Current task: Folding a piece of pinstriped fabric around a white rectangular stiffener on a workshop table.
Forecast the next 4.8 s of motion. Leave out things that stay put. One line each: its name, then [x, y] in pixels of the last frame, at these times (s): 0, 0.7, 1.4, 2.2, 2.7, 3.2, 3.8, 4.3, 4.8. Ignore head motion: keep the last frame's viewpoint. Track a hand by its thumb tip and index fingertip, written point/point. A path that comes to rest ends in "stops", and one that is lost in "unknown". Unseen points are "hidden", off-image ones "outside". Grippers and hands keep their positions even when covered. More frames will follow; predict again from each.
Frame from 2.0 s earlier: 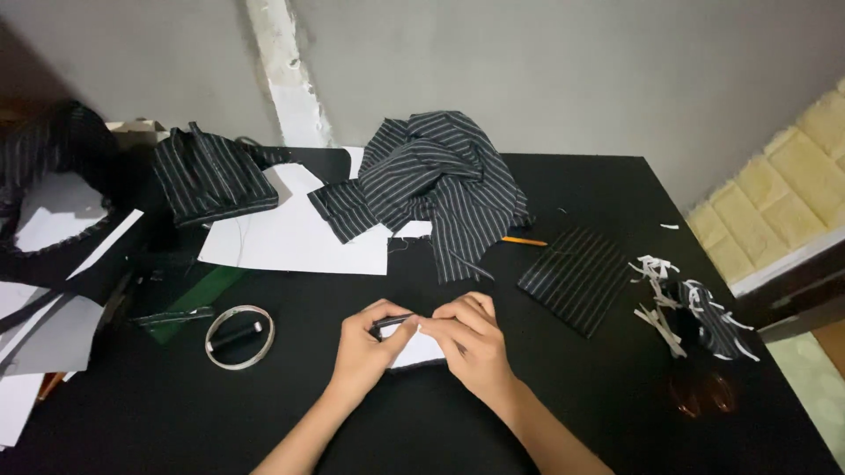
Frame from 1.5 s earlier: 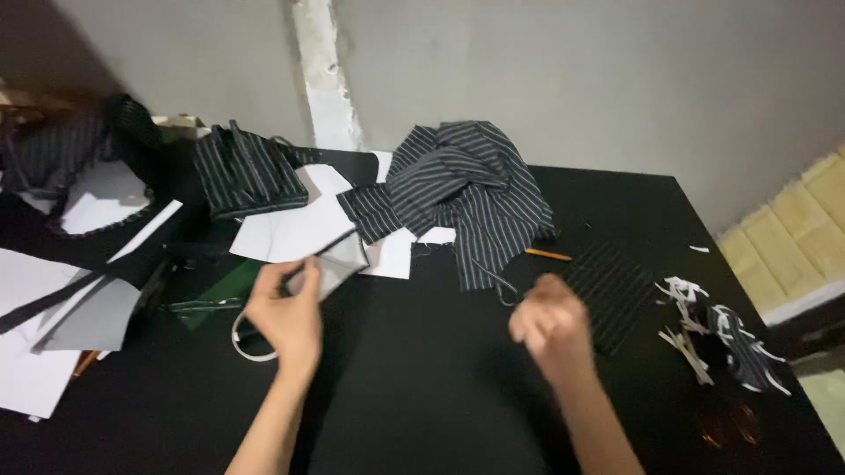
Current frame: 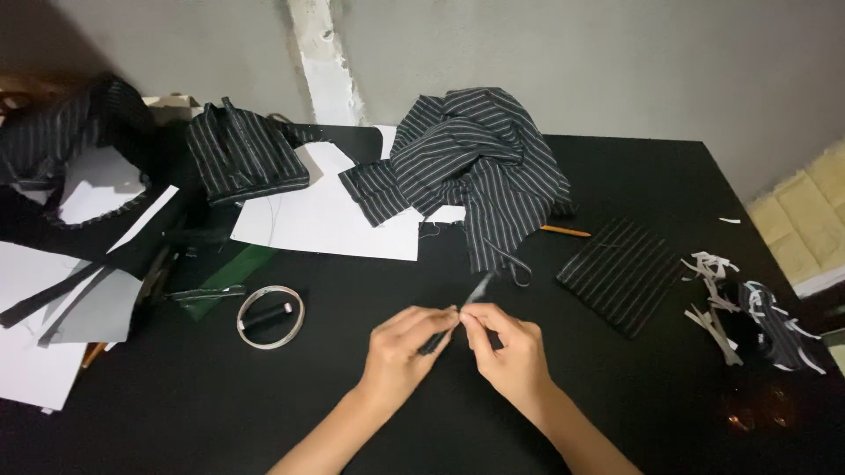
white rectangular stiffener wrapped in pinstriped fabric: [457, 314] [466, 310] [422, 278] [456, 327] [444, 316] [459, 350] [462, 355] stops
sewing needle with thread: hidden [451, 304] hidden hidden hidden [477, 315] [457, 330] stops
left hand: [455, 332]/[456, 318] [457, 324]/[457, 315] [393, 273]/[391, 264] [441, 312]/[439, 309] [422, 296]/[427, 296] [444, 317]/[448, 319] [448, 323]/[454, 325] [449, 324]/[455, 325] [450, 331]/[455, 329]
right hand: [469, 318]/[461, 318] [466, 315]/[469, 330] [520, 274]/[504, 262] [529, 283]/[523, 278] [675, 257]/[679, 258] [485, 306]/[484, 311] [469, 320]/[467, 327] stops

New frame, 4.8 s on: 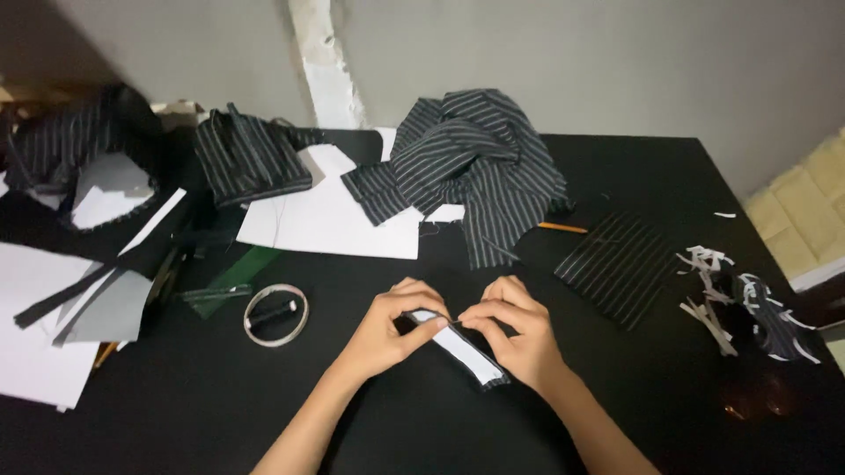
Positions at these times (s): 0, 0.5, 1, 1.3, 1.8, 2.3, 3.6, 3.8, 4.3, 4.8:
white rectangular stiffener wrapped in pinstriped fabric: [457, 347] [461, 350] [464, 357] [465, 362] [449, 364] [456, 341] [365, 255] [395, 266] [458, 307] [456, 303]
left hand: [448, 321]/[454, 319] [448, 325]/[452, 325] [454, 333]/[458, 332] [453, 330]/[455, 330] [452, 325]/[454, 328] [444, 315]/[442, 309] [343, 249]/[340, 248] [382, 261]/[379, 254] [447, 300]/[442, 287] [447, 300]/[444, 289]
right hand: [463, 315]/[465, 322] [462, 316]/[464, 324] [462, 317]/[461, 329] [461, 319]/[461, 325] [455, 332]/[449, 312] [499, 280]/[484, 277] [448, 429]/[453, 427] [446, 351]/[439, 356] [459, 306]/[455, 299] [460, 306]/[452, 300]

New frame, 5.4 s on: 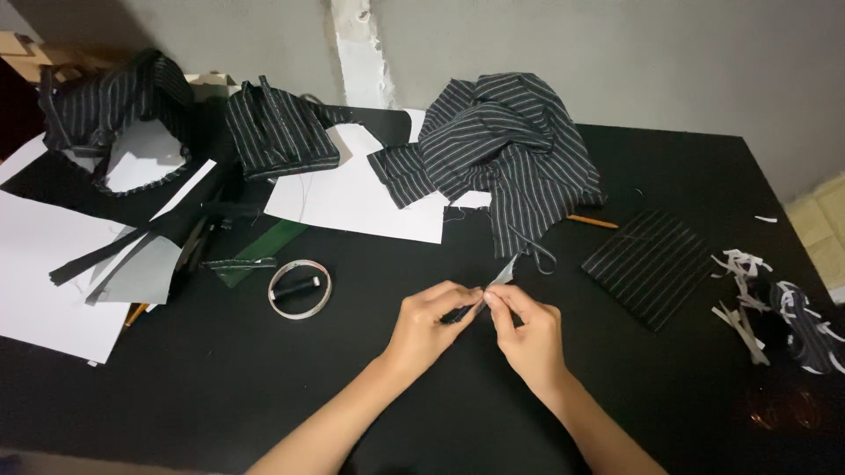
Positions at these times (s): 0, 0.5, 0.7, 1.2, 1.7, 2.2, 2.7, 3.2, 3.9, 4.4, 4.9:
white rectangular stiffener wrapped in pinstriped fabric: [483, 292] [485, 278] [476, 280] [438, 245] [484, 290] [502, 338] [470, 311] [476, 322] [485, 331] stops
sewing needle with thread: hidden [473, 285] [477, 288] [467, 275] [456, 261] hidden hidden hidden [480, 299] [480, 301] [479, 307]
left hand: [480, 304]/[487, 294] [466, 285]/[468, 281] [470, 293]/[473, 287] [414, 252]/[417, 246] [450, 273]/[451, 269] [480, 306]/[482, 305] [451, 283]/[456, 287] [461, 288]/[466, 292] [470, 295]/[476, 299] [470, 298]/[475, 303] [472, 304]/[478, 308]
right hand: [490, 294]/[482, 297] [483, 298]/[479, 311] [489, 295]/[485, 309] [475, 301]/[459, 294] [556, 259]/[529, 252] [491, 296]/[490, 305] [702, 248]/[701, 246] [504, 283]/[502, 284] [489, 296]/[487, 298] [489, 299]/[487, 301] [488, 302]/[485, 306]

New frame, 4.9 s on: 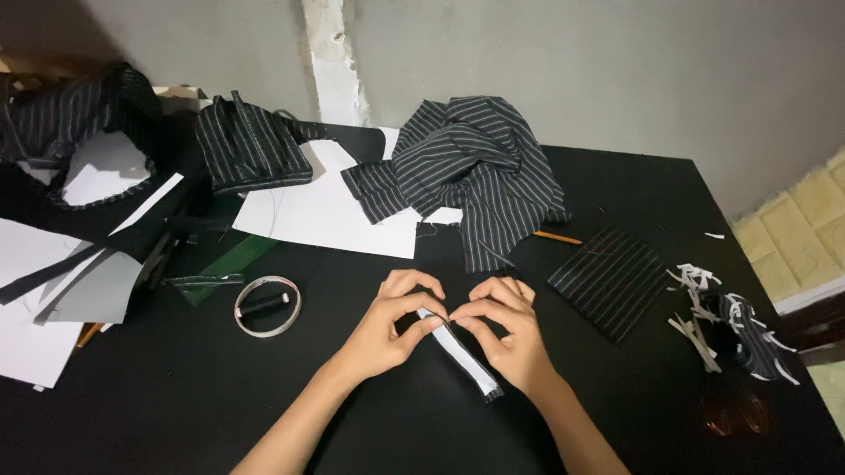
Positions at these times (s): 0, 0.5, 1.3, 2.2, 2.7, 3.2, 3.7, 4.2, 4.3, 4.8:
white rectangular stiffener wrapped in pinstriped fabric: [457, 351] [455, 372] [468, 374] [405, 270] [420, 264] [463, 308] [461, 310] [459, 302] [460, 302] [453, 293]
sewing needle with thread: [449, 322] [456, 336] hidden hidden hidden hidden hidden hidden hidden [446, 298]
left hand: [442, 319]/[447, 323] [449, 341]/[453, 342] [453, 347]/[452, 346] [384, 268]/[386, 272] [394, 267]/[395, 260] [441, 302]/[439, 291] [442, 304]/[440, 299] [447, 319]/[446, 311] [448, 324]/[448, 315] [436, 298]/[439, 292]
right hand: [458, 317]/[455, 321] [463, 324]/[466, 335] [455, 334]/[457, 340] [427, 368]/[429, 373] [454, 330]/[444, 331] [455, 310]/[449, 303] [456, 312]/[449, 303] [455, 313]/[451, 313] [458, 312]/[453, 316] [452, 311]/[450, 323]

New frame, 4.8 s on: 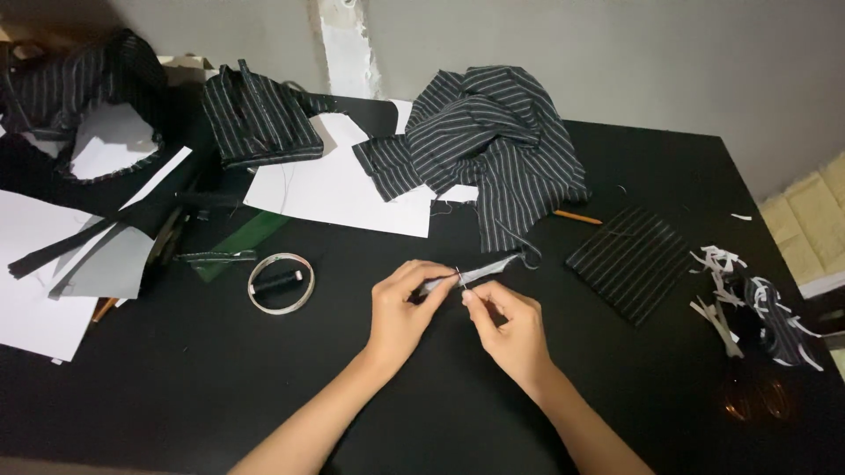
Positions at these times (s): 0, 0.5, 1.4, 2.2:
white rectangular stiffener wrapped in pinstriped fabric: [471, 274] [443, 250] [484, 321] [464, 301]
left hand: [453, 279]/[456, 273] [409, 248]/[413, 245] [460, 290]/[458, 283] [438, 271]/[443, 272]
right hand: [469, 293]/[466, 306] [469, 294]/[451, 282] [476, 285]/[471, 286] [616, 232]/[621, 224]

